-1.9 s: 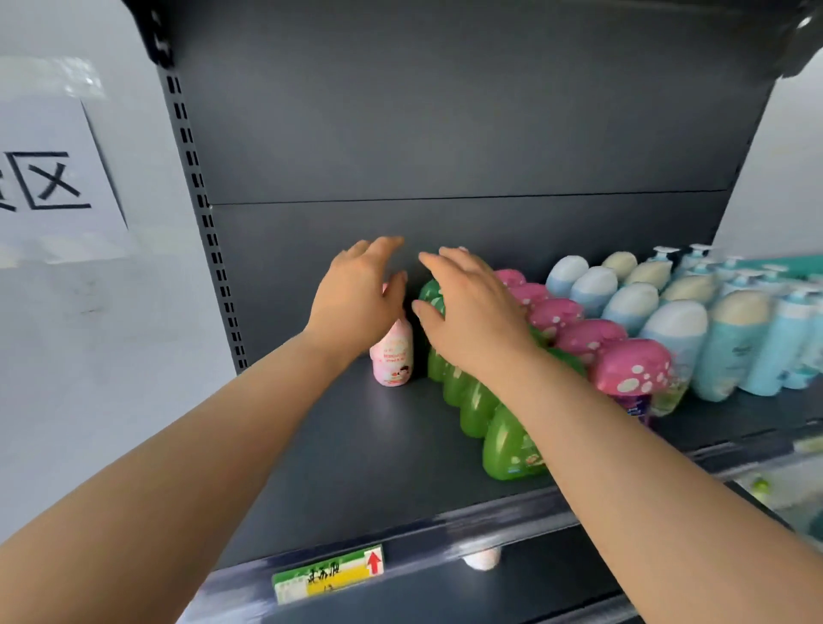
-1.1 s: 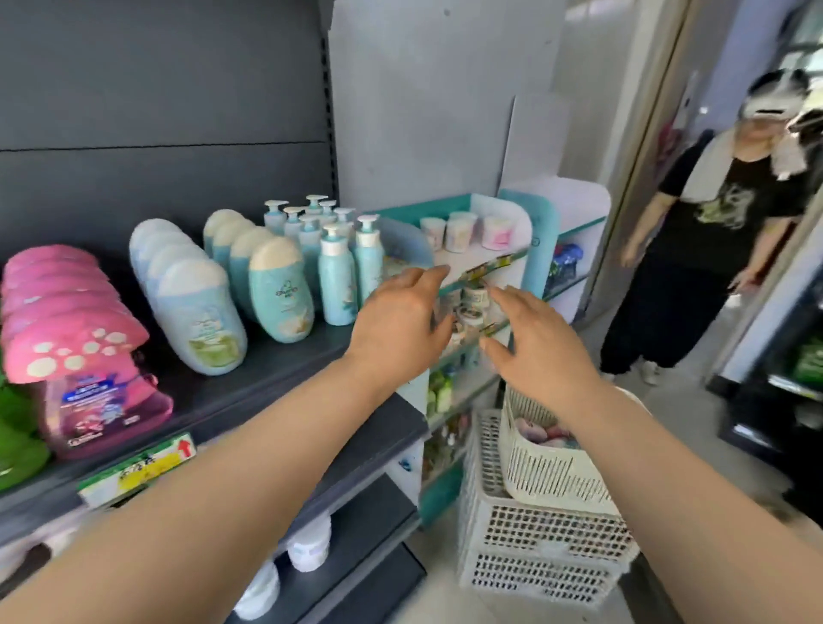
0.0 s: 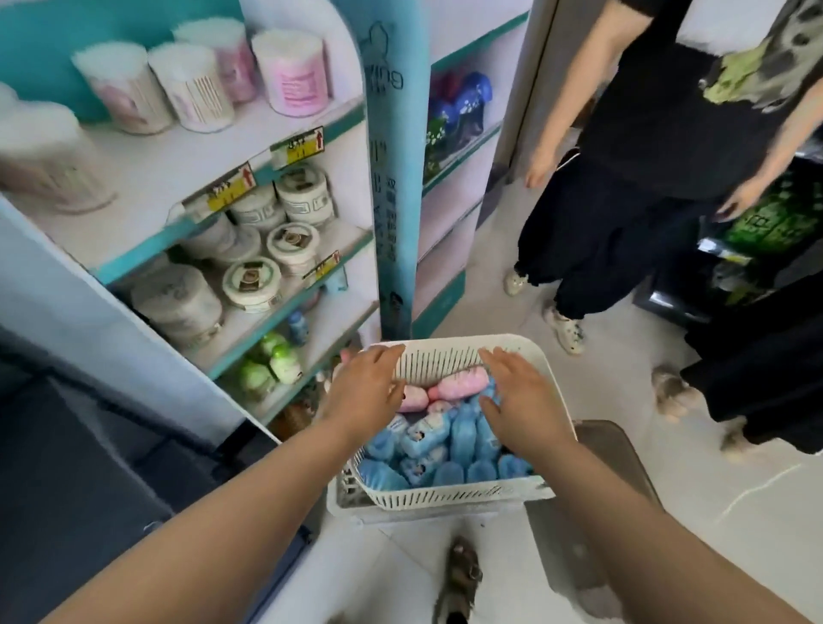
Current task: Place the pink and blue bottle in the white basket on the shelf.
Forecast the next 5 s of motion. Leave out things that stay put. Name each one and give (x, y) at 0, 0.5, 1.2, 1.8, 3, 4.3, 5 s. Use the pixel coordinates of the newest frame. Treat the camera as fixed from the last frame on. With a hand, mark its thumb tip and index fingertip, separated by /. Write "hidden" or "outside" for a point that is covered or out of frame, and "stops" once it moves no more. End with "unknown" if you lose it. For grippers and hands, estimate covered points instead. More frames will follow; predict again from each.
small pink bottle: (409, 399) (409, 399) (412, 402) (407, 334) hidden hidden hidden
small pink bottle: (460, 385) (460, 385) (452, 392) (462, 334) hidden hidden hidden
left hand: (402, 381)/(401, 341) (407, 396)/(405, 369) (411, 413)/(395, 388) (419, 363)/(395, 328) unknown
right hand: (482, 394)/(483, 346) (464, 392)/(461, 362) (452, 400)/(466, 380) (444, 360)/(473, 318) unknown

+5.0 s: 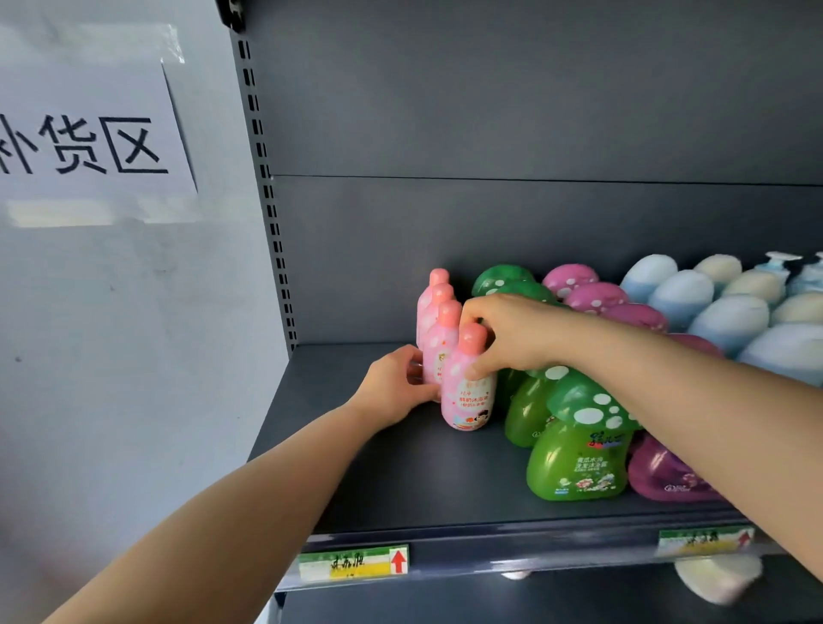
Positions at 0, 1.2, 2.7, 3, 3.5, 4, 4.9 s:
left hand: (444, 390)/(432, 365) (664, 305)/(660, 235) outside outside outside outside outside
right hand: (465, 375)/(470, 342) (722, 317)/(726, 241) outside outside outside outside outside

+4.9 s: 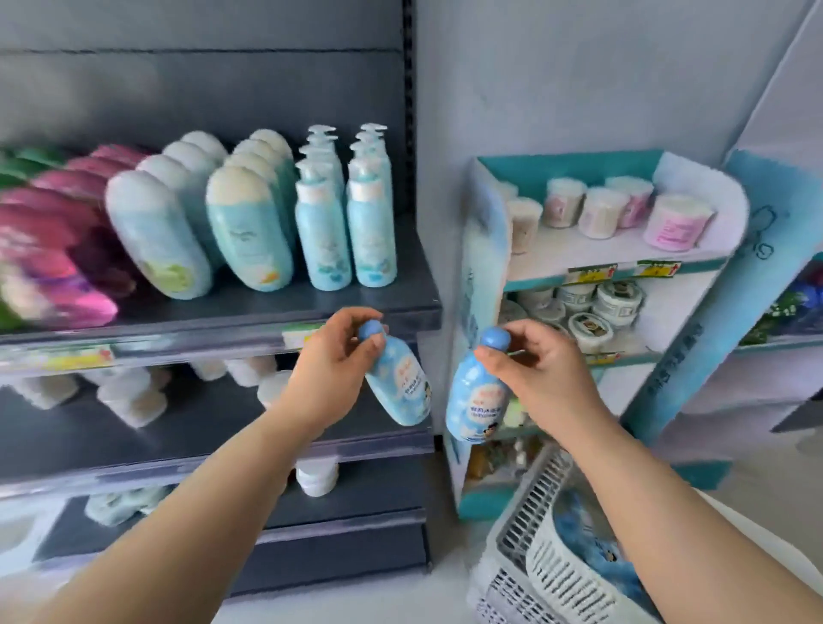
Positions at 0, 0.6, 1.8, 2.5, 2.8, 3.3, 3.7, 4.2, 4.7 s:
small blue bottle: (395, 376) outside outside outside outside stops
small blue bottle: (478, 390) outside outside outside outside outside outside stops
left hand: (384, 335)/(385, 318) outside outside outside outside outside outside outside (40, 194)/(82, 129)
right hand: (475, 352)/(486, 345) outside outside outside outside outside outside outside (135, 201)/(151, 135)

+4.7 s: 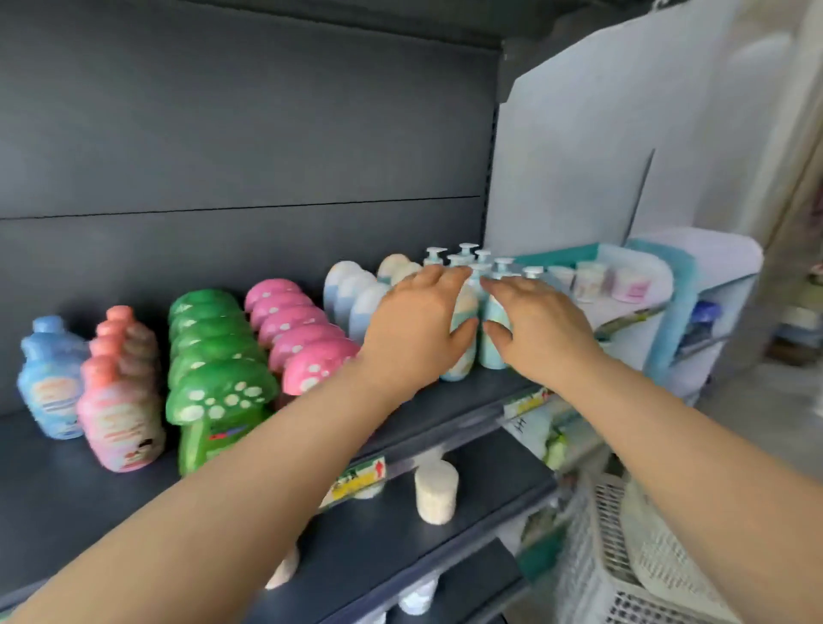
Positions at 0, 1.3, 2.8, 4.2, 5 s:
small blue bottle: hidden (721, 490) (703, 465) (506, 373) outside
small blue bottle: hidden (757, 487) (750, 478) (569, 341) (153, 267)
left hand: (474, 319)/(463, 271) (704, 480)/(698, 457) (720, 483)/(683, 459) (532, 356)/(466, 328) (10, 357)/outside
right hand: (484, 316)/(480, 269) (778, 511)/(783, 489) (736, 474)/(741, 461) (554, 297)/(559, 313) (89, 197)/(113, 218)

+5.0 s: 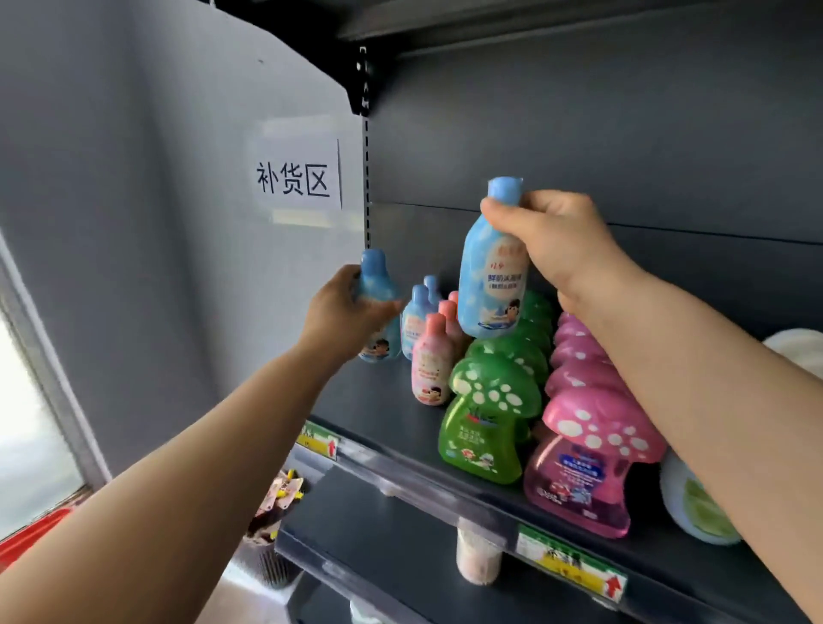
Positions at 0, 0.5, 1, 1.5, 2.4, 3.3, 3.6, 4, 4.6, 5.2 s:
small blue bottle: (375, 309) (390, 332) (400, 337) (402, 314) stops
small blue bottle: (494, 264) (419, 262) (400, 284) (385, 351) (386, 339) stops
left hand: (402, 298)/(374, 276) (414, 336)/(395, 320) (405, 364)/(407, 338) (373, 341)/(389, 335) (404, 270)/(411, 246) unknown
right hand: (478, 200)/(485, 218) (406, 218)/(415, 229) (384, 242)/(408, 255) (369, 318)/(393, 318) (433, 275)/(452, 254) unknown

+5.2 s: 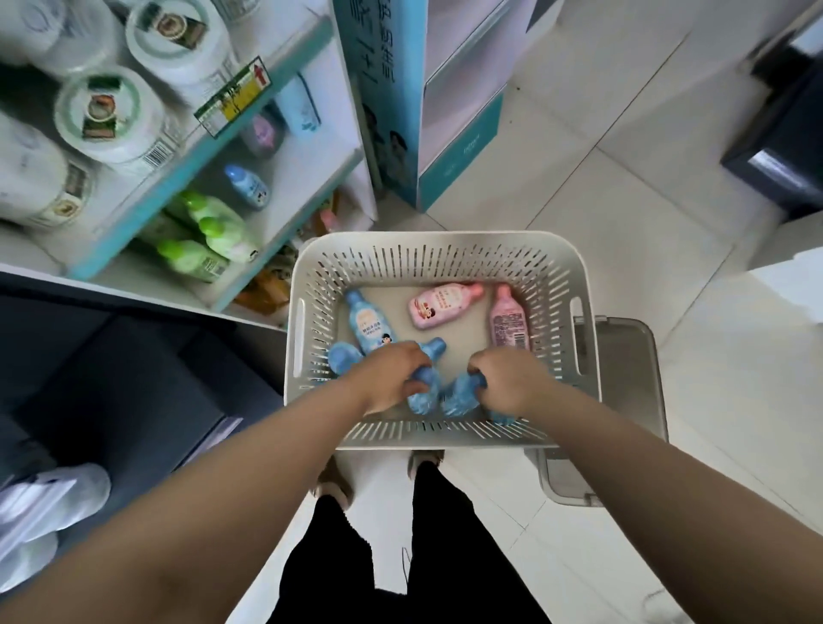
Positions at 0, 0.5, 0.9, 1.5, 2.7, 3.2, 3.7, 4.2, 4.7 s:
small blue bottle: (423, 390) (310, 315) outside hidden hidden hidden hidden hidden hidden
small blue bottle: (463, 394) (412, 312) outside hidden hidden hidden hidden hidden hidden
left hand: (425, 382)/(424, 371) (286, 278)/(293, 251) outside unknown
right hand: (479, 381)/(473, 372) (451, 284)/(422, 257) outside unknown

